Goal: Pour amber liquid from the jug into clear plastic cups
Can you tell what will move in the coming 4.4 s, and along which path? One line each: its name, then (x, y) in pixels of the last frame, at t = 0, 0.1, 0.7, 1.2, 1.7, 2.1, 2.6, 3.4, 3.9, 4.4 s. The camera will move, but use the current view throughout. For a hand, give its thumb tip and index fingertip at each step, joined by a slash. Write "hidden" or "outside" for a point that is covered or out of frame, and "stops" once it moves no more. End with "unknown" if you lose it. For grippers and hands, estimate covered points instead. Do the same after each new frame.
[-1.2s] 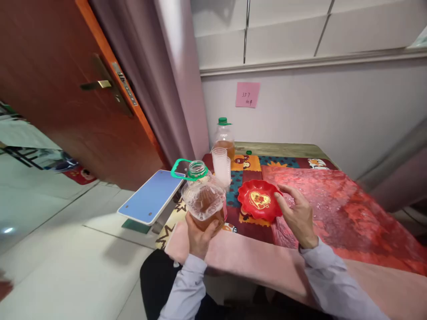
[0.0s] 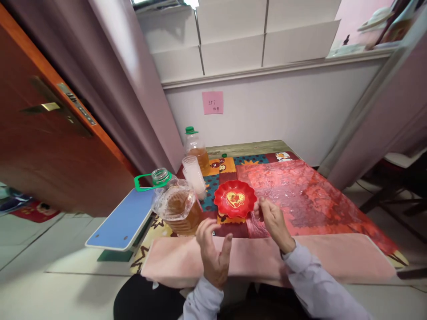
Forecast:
clear plastic cup: hidden hidden hidden hidden hidden (189, 168) (190, 154) (237, 196) stops
left hand: (228, 233)/(219, 229) (235, 210)/(234, 218) (230, 145)/(242, 176) (241, 205)/(233, 218) (227, 234)/(224, 242) (227, 234)/(224, 243) (227, 233)/(225, 242) (226, 228)/(223, 228) (227, 207)/(216, 204) (231, 219)/(216, 209)
right hand: (261, 197)/(255, 212) (262, 186)/(253, 206) (270, 140)/(262, 170) (234, 183)/(242, 194) (197, 178)/(194, 178) (199, 177)/(197, 180) (194, 156)/(199, 158) (245, 198)/(245, 186) (255, 197)/(254, 195) (256, 195)/(256, 190)

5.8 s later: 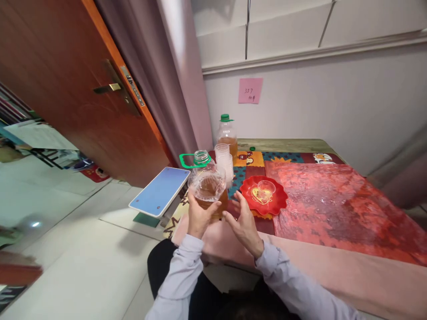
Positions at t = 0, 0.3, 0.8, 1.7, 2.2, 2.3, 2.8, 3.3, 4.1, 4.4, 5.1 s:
open plastic jug with green handle: (208, 186) (208, 185) (204, 187) (218, 196) (216, 195) (217, 195) (224, 193) (225, 195) (228, 195) stops
right hand: (224, 211)/(234, 191) (235, 209)/(242, 195) (233, 214)/(234, 202) (230, 218)/(229, 191) (229, 206)/(221, 197) (230, 205)/(222, 197) (238, 200)/(227, 194) (234, 207)/(227, 193) (235, 205)/(227, 197) stops

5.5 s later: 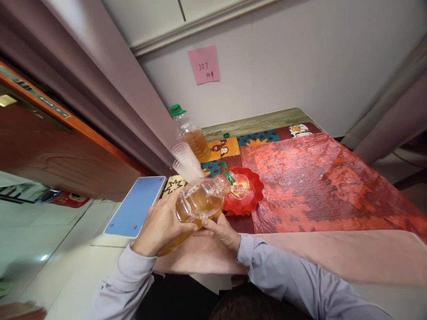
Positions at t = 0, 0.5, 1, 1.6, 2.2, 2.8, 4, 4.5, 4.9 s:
left hand: (200, 220)/(193, 186) (194, 223)/(189, 185) (193, 223)/(188, 186) (192, 222)/(188, 185) (193, 223)/(188, 187) (194, 223)/(188, 186) (194, 223)/(187, 187) (194, 222)/(186, 187) (196, 225)/(181, 190)
right hand: (201, 223)/(199, 205) (200, 223)/(198, 206) (200, 224)/(197, 206) (201, 223)/(198, 206) (201, 223)/(197, 207) (200, 223)/(197, 207) (200, 222)/(197, 205) (200, 221)/(197, 206) (191, 229)/(198, 204)

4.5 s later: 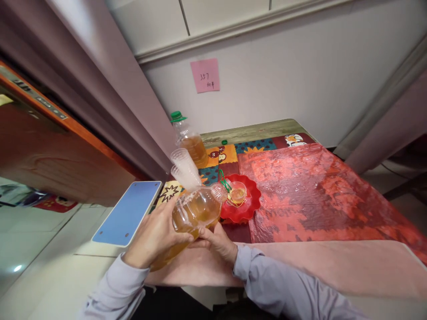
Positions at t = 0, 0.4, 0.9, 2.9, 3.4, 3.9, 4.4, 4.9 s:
open plastic jug with green handle: (195, 213) (191, 213) (168, 216) hidden hidden hidden (177, 214) (177, 214)
clear plastic cup: (237, 193) (237, 193) (237, 193) (317, 143) (314, 144) (318, 146) stops
left hand: (190, 230)/(184, 194) (193, 234)/(179, 196) (179, 239)/(165, 209) unknown
right hand: (198, 230)/(194, 213) (188, 238)/(195, 211) (170, 246)/(179, 198) (309, 141)/(326, 137) (307, 142)/(324, 140) (260, 139)/(262, 132) (187, 176)/(187, 179) (183, 163)/(186, 164)

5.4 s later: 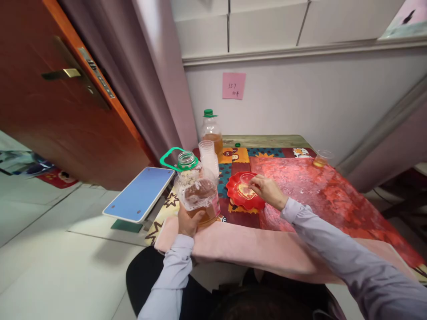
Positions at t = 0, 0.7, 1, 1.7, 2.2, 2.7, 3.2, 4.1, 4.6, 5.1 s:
open plastic jug with green handle: (197, 191) (194, 190) (194, 190) (193, 191) (199, 190) (207, 198) (207, 199) (209, 197) (211, 196) (212, 195)
left hand: (203, 209)/(192, 196) (202, 209)/(192, 195) (201, 209)/(192, 199) (202, 209)/(190, 194) (206, 205)/(188, 188) (209, 210)/(195, 184) (207, 208)/(195, 183) (211, 205)/(201, 181) (213, 203)/(205, 177) (213, 203)/(205, 176)
right hand: (249, 186)/(249, 188) (270, 184)/(271, 183) (267, 188)/(267, 186) (210, 203)/(215, 183) (210, 210)/(213, 185) (209, 220)/(206, 197) (213, 213)/(204, 195) (212, 212)/(204, 196) stops

